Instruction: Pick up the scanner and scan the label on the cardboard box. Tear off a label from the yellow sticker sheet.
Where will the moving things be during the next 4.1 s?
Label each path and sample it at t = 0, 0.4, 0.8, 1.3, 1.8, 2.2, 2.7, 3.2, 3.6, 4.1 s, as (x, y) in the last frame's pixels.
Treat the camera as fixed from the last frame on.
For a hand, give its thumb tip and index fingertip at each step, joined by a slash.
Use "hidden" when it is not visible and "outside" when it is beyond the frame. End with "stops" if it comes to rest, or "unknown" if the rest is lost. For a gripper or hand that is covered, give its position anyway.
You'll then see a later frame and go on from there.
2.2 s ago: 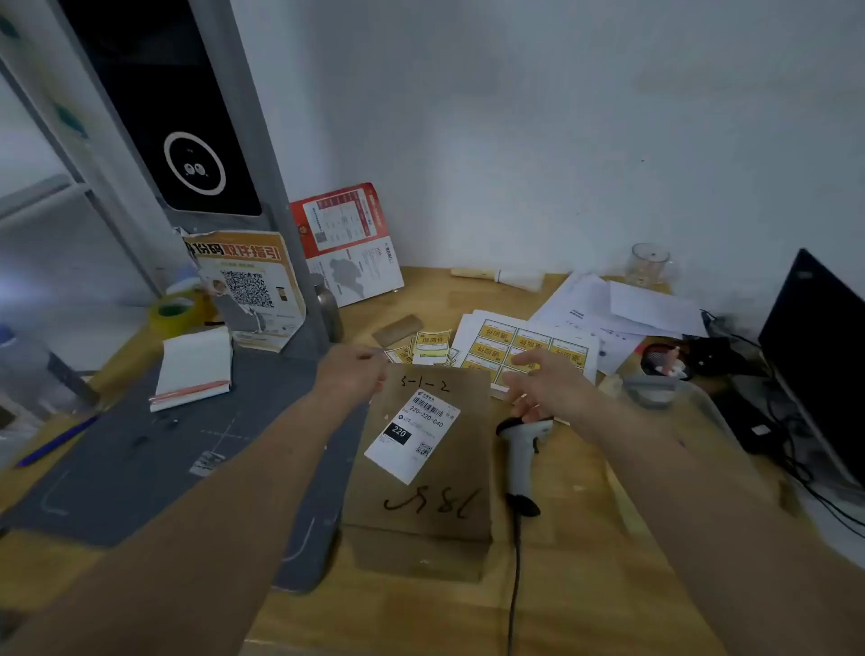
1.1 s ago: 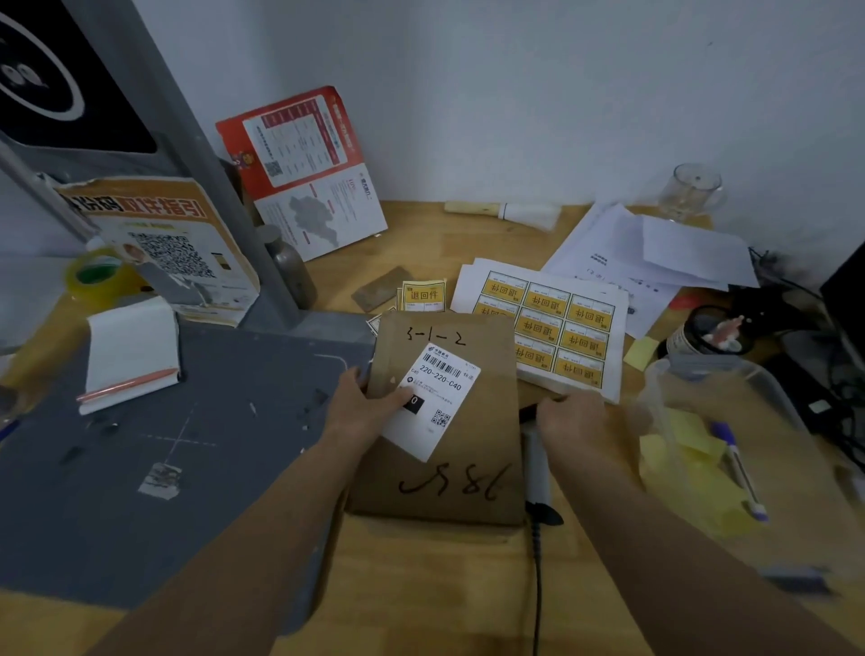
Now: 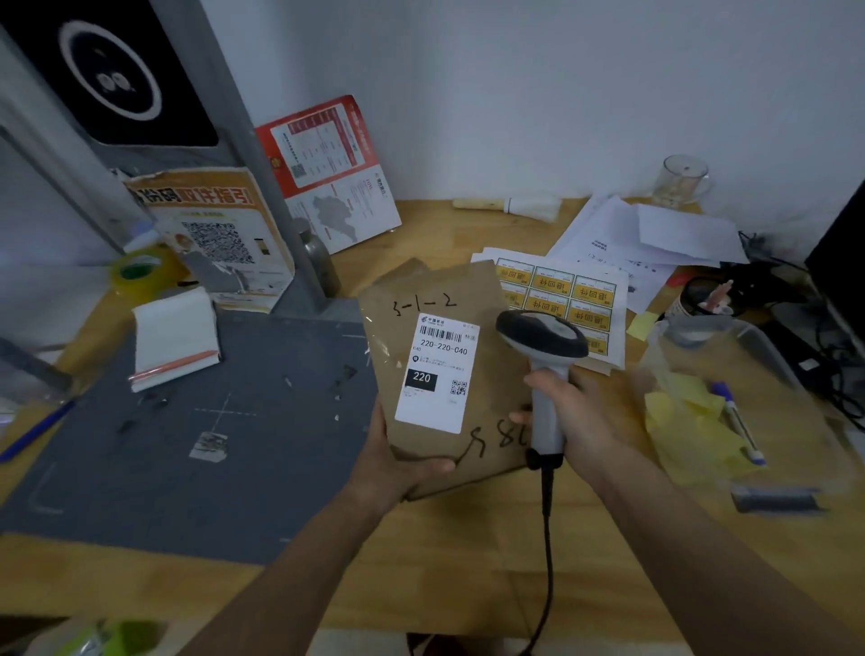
brown cardboard box: (450, 379) (459, 386) (458, 381) (456, 378) (461, 379) (468, 396) (466, 424) (478, 426) stops
grey handheld barcode scanner: (545, 379) (563, 409) (583, 486) (604, 504) (625, 428) (603, 438) (621, 420) (574, 415) (570, 426) (566, 427)
left hand: (455, 475)/(407, 392) (460, 487)/(404, 400) (454, 476)/(399, 393) (455, 472)/(395, 390) (454, 474)/(396, 391) (451, 479)/(404, 400) (433, 420)/(387, 370) (429, 342)/(426, 344) (420, 316)/(416, 319) (389, 300)/(395, 301)
right hand: (521, 380)/(525, 371) (540, 419)/(536, 408) (532, 445)/(538, 486) (547, 449)/(564, 511) (588, 430)/(598, 419) (576, 441)/(585, 431) (596, 418)/(597, 396) (548, 425)/(574, 401) (562, 418)/(582, 423) (461, 281)/(458, 278)

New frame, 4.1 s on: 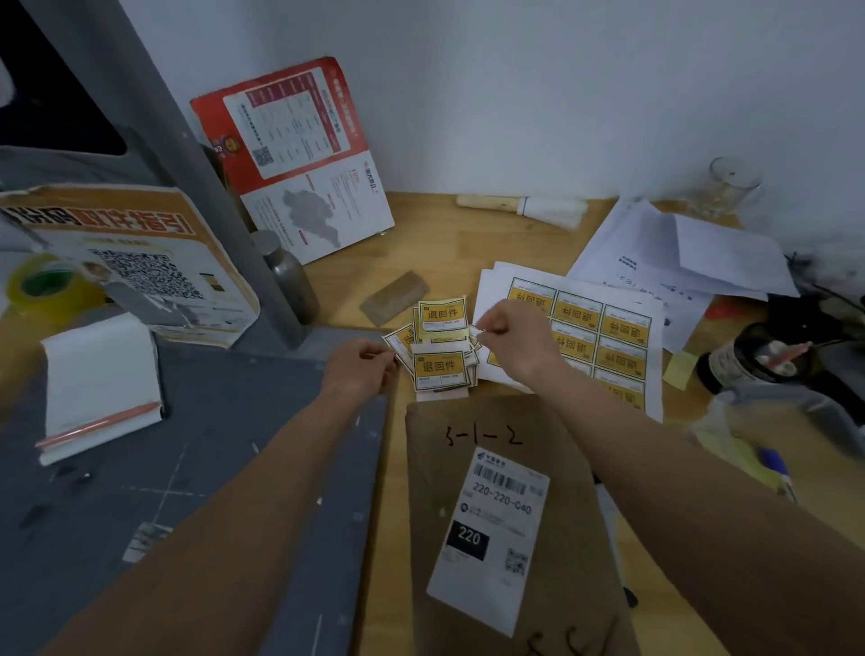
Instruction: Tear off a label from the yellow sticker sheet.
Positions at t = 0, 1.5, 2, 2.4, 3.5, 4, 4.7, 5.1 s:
yellow printed sticker label: (442, 318) (437, 317) (470, 313) (558, 377) (490, 360) (497, 307) (609, 420) (649, 446)
pale yellow sticker backing paper: hidden hidden hidden hidden (491, 359) (502, 307) hidden hidden
left hand: (387, 353)/(395, 355) (418, 327)/(385, 326) (467, 309)/(433, 293) (511, 338)/(509, 332) (457, 349)/(456, 344) (487, 329)/(448, 322) (579, 450)/(653, 463) (664, 469)/(669, 467)
right hand: (482, 331)/(478, 326) (448, 302)/(448, 290) (497, 301)/(493, 283) (580, 354)/(575, 333) (497, 372)/(514, 344) (527, 321)/(523, 315) (657, 476)/(632, 391) (732, 483)/(741, 499)

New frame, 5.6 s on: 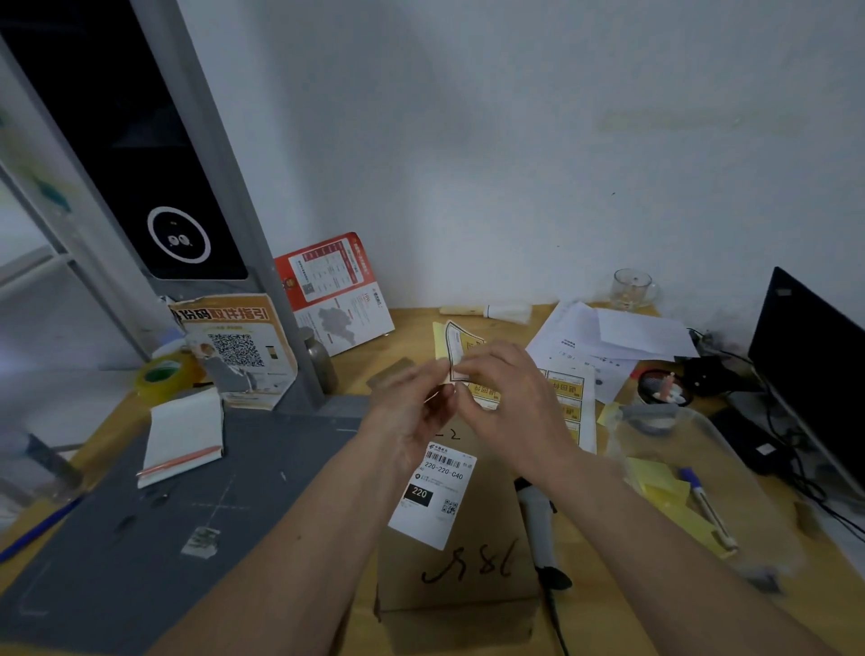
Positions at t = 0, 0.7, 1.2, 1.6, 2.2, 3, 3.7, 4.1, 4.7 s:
yellow printed sticker label: (464, 357) (433, 356) (433, 358) (433, 364) (474, 370) (562, 395) (714, 420) (672, 414) (526, 395)
pale yellow sticker backing paper: (443, 344) (431, 351) (432, 351) (429, 353) (453, 368) (498, 396) (658, 496) stops
left hand: (453, 368)/(454, 368) (445, 363)/(449, 365) (441, 371)/(448, 372) (447, 361)/(445, 369) (455, 385)/(449, 387) (494, 414)/(491, 385) (687, 478)/(699, 454) (656, 449)/(631, 379) (516, 430)/(514, 401)
right hand: (456, 384)/(453, 372) (457, 361)/(440, 365) (447, 370)/(445, 379) (450, 372)/(452, 382) (490, 378)/(501, 370) (591, 392)/(571, 378) (747, 436)/(732, 408) (696, 424)/(685, 401) (540, 400)/(529, 384)

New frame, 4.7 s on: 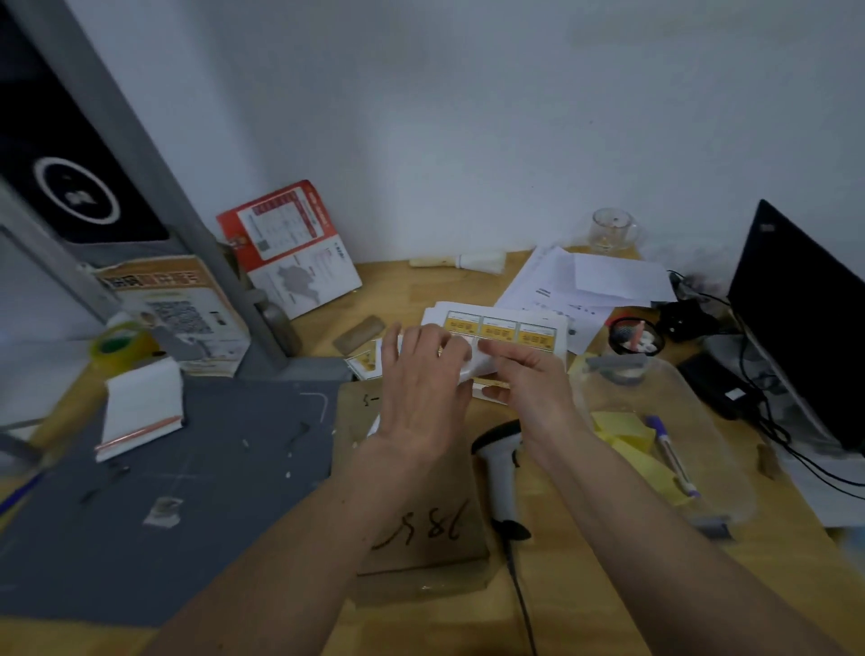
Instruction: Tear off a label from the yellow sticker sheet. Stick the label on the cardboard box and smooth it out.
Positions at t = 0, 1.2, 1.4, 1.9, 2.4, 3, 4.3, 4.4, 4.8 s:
yellow printed sticker label: (473, 357) (379, 382) (394, 399) (405, 386) (420, 401) (424, 391) (430, 395) stops
left hand: (463, 394)/(459, 364) (361, 370)/(347, 367) (391, 382)/(364, 324) (395, 371)/(385, 360) (397, 380)/(399, 393) (405, 380)/(398, 385) (428, 414)/(432, 377) (429, 413)/(428, 375) (438, 427)/(414, 364)
right hand: (487, 362)/(475, 346) (404, 373)/(395, 379) (406, 380)/(398, 379) (399, 393)/(425, 375) (436, 396)/(441, 389) (440, 383)/(451, 375) (440, 377)/(463, 383) (442, 368)/(461, 383) (443, 387)/(464, 392)

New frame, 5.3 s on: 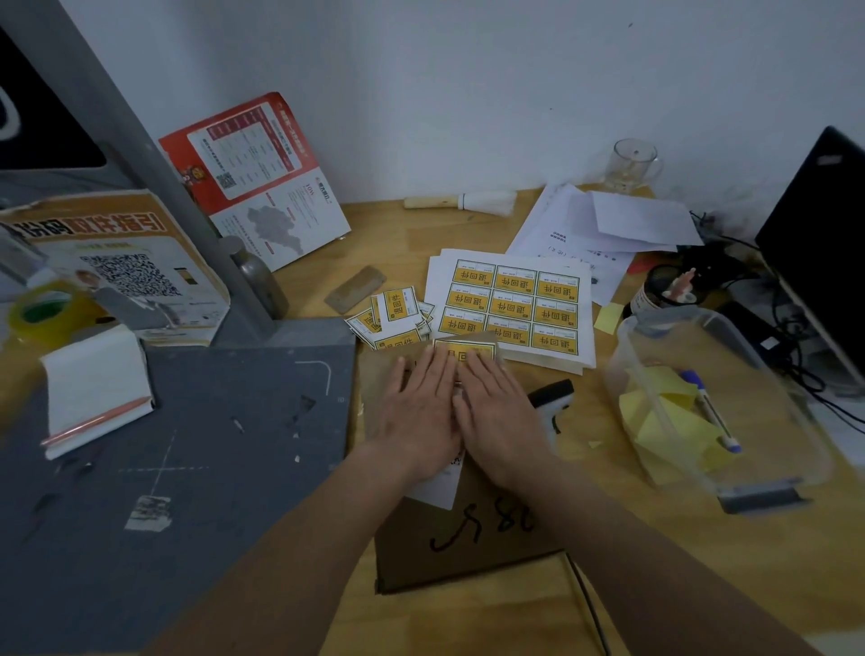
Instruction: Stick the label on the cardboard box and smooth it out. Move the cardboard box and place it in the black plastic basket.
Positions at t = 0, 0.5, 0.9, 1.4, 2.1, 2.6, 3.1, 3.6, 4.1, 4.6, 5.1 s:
brown cardboard box: (461, 471) (461, 471) (461, 471) (461, 471) (461, 471) (458, 471) (430, 419) (750, 526) hidden hidden hidden
yellow printed sticker label: (468, 358) (468, 358) (468, 358) (468, 358) (468, 358) (461, 360) (473, 294) (844, 379) hidden hidden hidden
left hand: (468, 405)/(454, 346) (486, 411)/(456, 340) (464, 397)/(445, 332) (466, 411)/(441, 352) (393, 401)/(376, 378) (413, 456)/(406, 454) (316, 342)/(362, 366) (625, 385)/(661, 441) unknown
right hand: (449, 394)/(456, 353) (471, 423)/(492, 415) (441, 403)/(456, 347) (460, 428)/(457, 372) (512, 401)/(530, 364) (479, 433)/(506, 420) (514, 382)/(504, 382) outside/(802, 532) unknown

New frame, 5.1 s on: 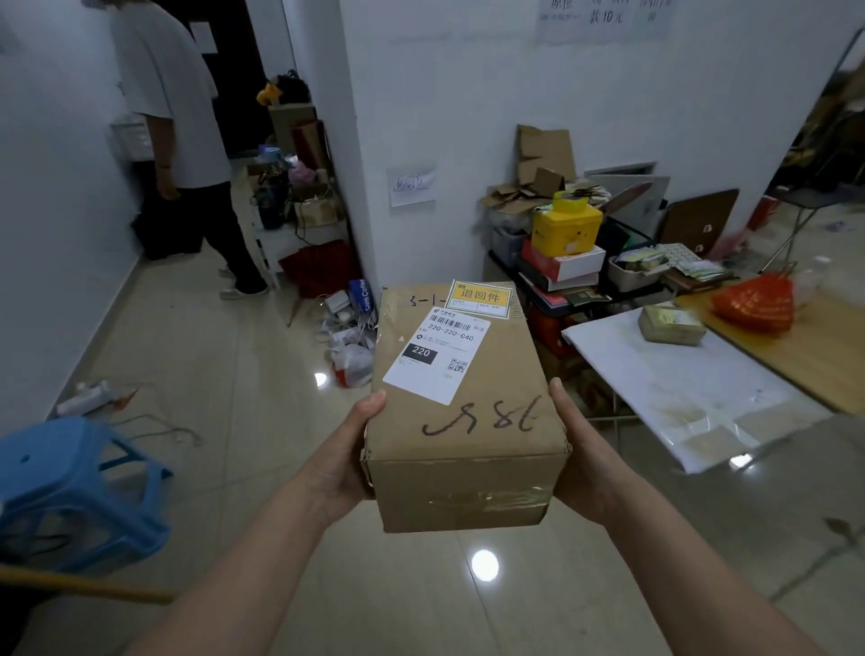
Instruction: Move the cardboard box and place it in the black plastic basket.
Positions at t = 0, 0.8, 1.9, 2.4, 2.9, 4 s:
brown cardboard box: (462, 399) (462, 273) (489, 191) (487, 176) (474, 207) (456, 316)
yellow printed sticker label: (478, 299) (481, 217) (498, 161) (491, 156) (476, 195) (459, 310)
left hand: (393, 399)/(421, 412) (420, 268)/(433, 286) (461, 191)/(472, 203) (469, 172)/(473, 191) (451, 216)/(460, 221) (444, 330)/(442, 330)
right hand: (551, 383)/(492, 403) (509, 271)/(490, 292) (519, 180)/(506, 206) (511, 174)/(502, 191) (494, 205)/(488, 218) (470, 325)/(472, 320)

